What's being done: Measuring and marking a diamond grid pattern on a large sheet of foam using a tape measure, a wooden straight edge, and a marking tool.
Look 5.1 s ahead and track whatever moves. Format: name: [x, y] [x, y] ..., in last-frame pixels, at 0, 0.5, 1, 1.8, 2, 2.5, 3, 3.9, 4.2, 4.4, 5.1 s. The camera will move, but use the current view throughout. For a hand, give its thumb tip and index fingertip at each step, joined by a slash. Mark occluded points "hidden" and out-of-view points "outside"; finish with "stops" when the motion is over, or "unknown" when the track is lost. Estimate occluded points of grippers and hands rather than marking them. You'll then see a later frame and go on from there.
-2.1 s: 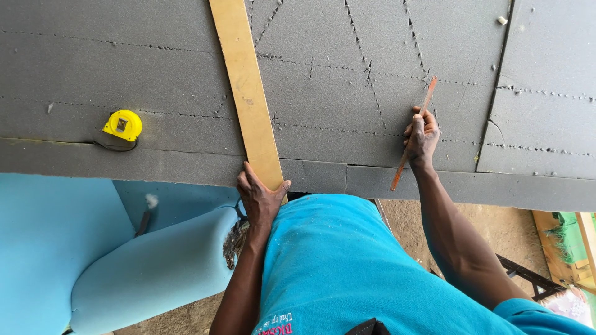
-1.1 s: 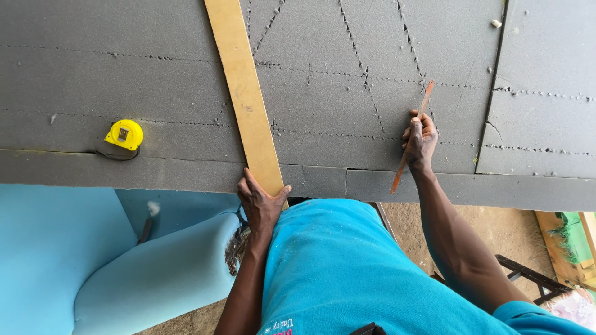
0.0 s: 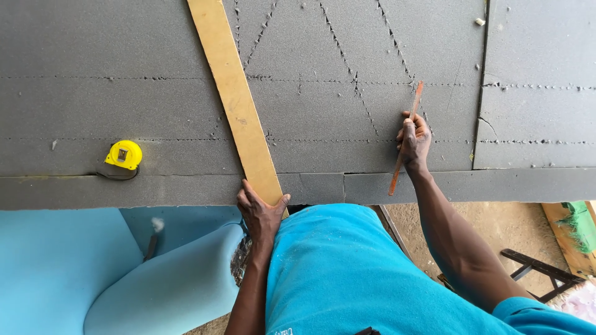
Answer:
wooden straight edge: [235, 97] [236, 98] [238, 103] [246, 131] [244, 122] [245, 130] [248, 137] [248, 138] [247, 136] [247, 135] [242, 119]
left hand: [288, 196]/[244, 181] [288, 196]/[244, 182] [289, 196]/[244, 181] [286, 195]/[242, 180] [286, 196]/[243, 181] [286, 196]/[242, 181] [287, 198]/[242, 182] [287, 198]/[242, 182] [286, 197]/[242, 181] [287, 197]/[242, 181] [269, 115]/[217, 104]

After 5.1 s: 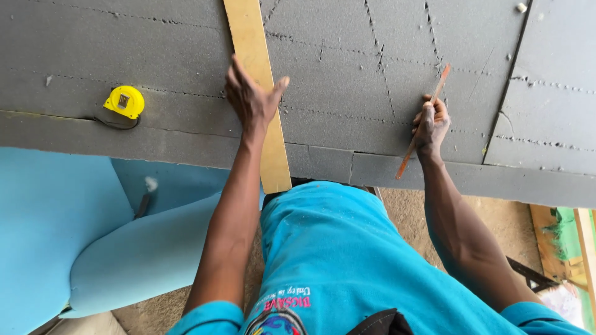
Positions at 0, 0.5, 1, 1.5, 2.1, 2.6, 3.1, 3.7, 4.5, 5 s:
wooden straight edge: [258, 79] [242, 91] [256, 87] [259, 73] [265, 100] [265, 102] [264, 104] [261, 100] [199, 42] outside
left hand: [287, 79]/[232, 59] [256, 71]/[220, 45] [271, 68]/[241, 47] [277, 69]/[249, 46] [266, 86]/[240, 69] [296, 135]/[255, 112] [289, 134]/[259, 112] [286, 137]/[259, 112] [233, 113]/[210, 103] [82, 82]/[18, 64]

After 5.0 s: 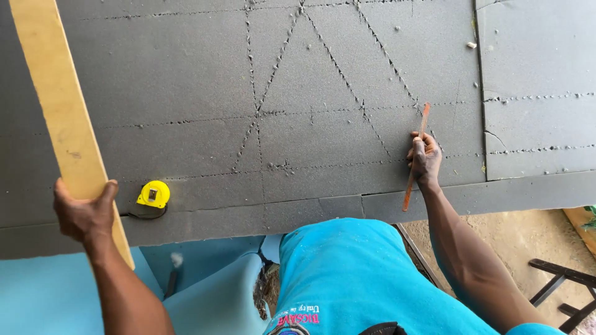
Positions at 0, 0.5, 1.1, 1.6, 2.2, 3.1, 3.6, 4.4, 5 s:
wooden straight edge: [67, 116] [74, 122] [90, 163] [90, 163] [90, 163] [82, 117] [97, 96] [304, 115] [303, 94]
yellow tape measure: [154, 195] [154, 195] [155, 190] [263, 210] [244, 191] [224, 201] stops
orange hacksaw blade: [416, 157] [410, 156] [412, 155] [343, 185] [353, 179] [391, 169] [398, 179] [392, 206] [402, 209]
left hand: [114, 183]/[63, 180] [106, 189]/[71, 185] [172, 185]/[156, 175] [257, 195]/[255, 188] [251, 186]/[252, 175] [128, 179]/[79, 195] [141, 182]/[105, 189] [292, 126]/[281, 123] [272, 79]/[253, 74]
right hand: [418, 139]/[411, 135] [411, 138]/[407, 134] [412, 139]/[411, 134] [339, 191]/[336, 191] [349, 187]/[344, 183] [384, 174]/[377, 170] [392, 179]/[387, 176] [390, 220]/[390, 195] [391, 223]/[392, 210]

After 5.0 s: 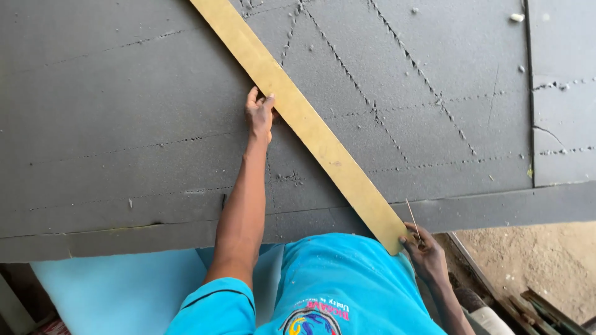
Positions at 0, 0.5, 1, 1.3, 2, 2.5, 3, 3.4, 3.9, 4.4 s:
wooden straight edge: [298, 114] [290, 103] [292, 102] [289, 103] [291, 103] [292, 103] [310, 134] [324, 143] [320, 147] [305, 133]
orange hacksaw blade: [415, 226] [410, 231] [409, 212] [407, 211] [408, 210] [409, 211] [410, 219] [404, 219] [398, 226] [396, 221]
left hand: [271, 96]/[255, 90] [270, 89]/[255, 81] [271, 82]/[254, 77] [270, 82]/[254, 77] [270, 82]/[255, 78] [269, 81]/[254, 79] [272, 86]/[260, 77] [271, 89]/[267, 84] [257, 89]/[260, 85] [265, 86]/[249, 80]
right hand: [401, 242]/[405, 226] [395, 233]/[400, 223] [391, 227]/[400, 219] [391, 226]/[400, 220] [392, 226]/[399, 220] [392, 227]/[401, 220] [391, 229]/[399, 223] [395, 226]/[405, 218] [389, 233]/[391, 227] [386, 232]/[391, 227]

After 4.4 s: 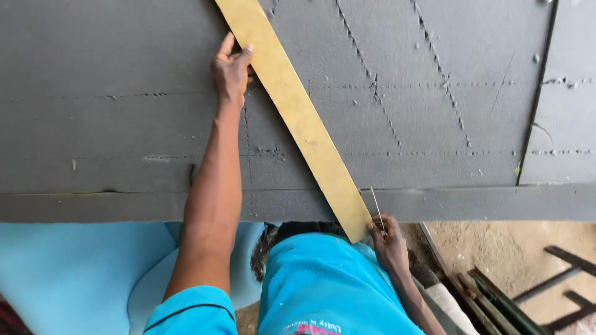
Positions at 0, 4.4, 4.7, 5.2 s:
wooden straight edge: [295, 112] [311, 116] [286, 83] [269, 56]
orange hacksaw blade: [380, 216] [361, 123] [330, 57] outside
left hand: [251, 47]/[230, 35] [282, 64]/[263, 42] [277, 58]/outside [253, 34]/[245, 0]
right hand: [369, 227]/[373, 221] [353, 119]/[348, 110] [328, 85]/[319, 84] outside

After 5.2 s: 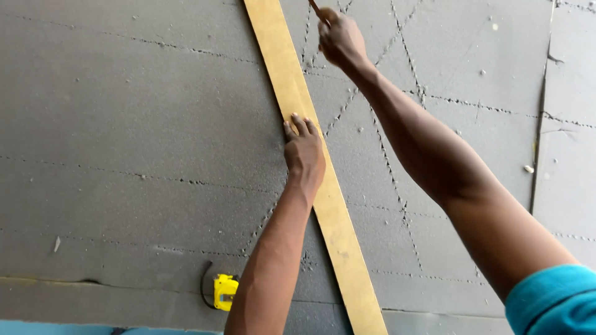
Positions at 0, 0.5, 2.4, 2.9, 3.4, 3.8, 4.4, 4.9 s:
wooden straight edge: [319, 167] [320, 166] hidden hidden [334, 227] [339, 229] [335, 220] [386, 254]
yellow tape measure: [225, 291] [225, 291] hidden hidden hidden hidden [237, 301] [234, 297]
orange hacksaw blade: [321, 16] outside [406, 303] [410, 327] [413, 330] [394, 292] [365, 285] [413, 263]
right hand: [325, 20]/[314, 16] outside outside/[427, 334] outside outside outside/[395, 320] outside/[385, 307] [400, 333]/[422, 297]

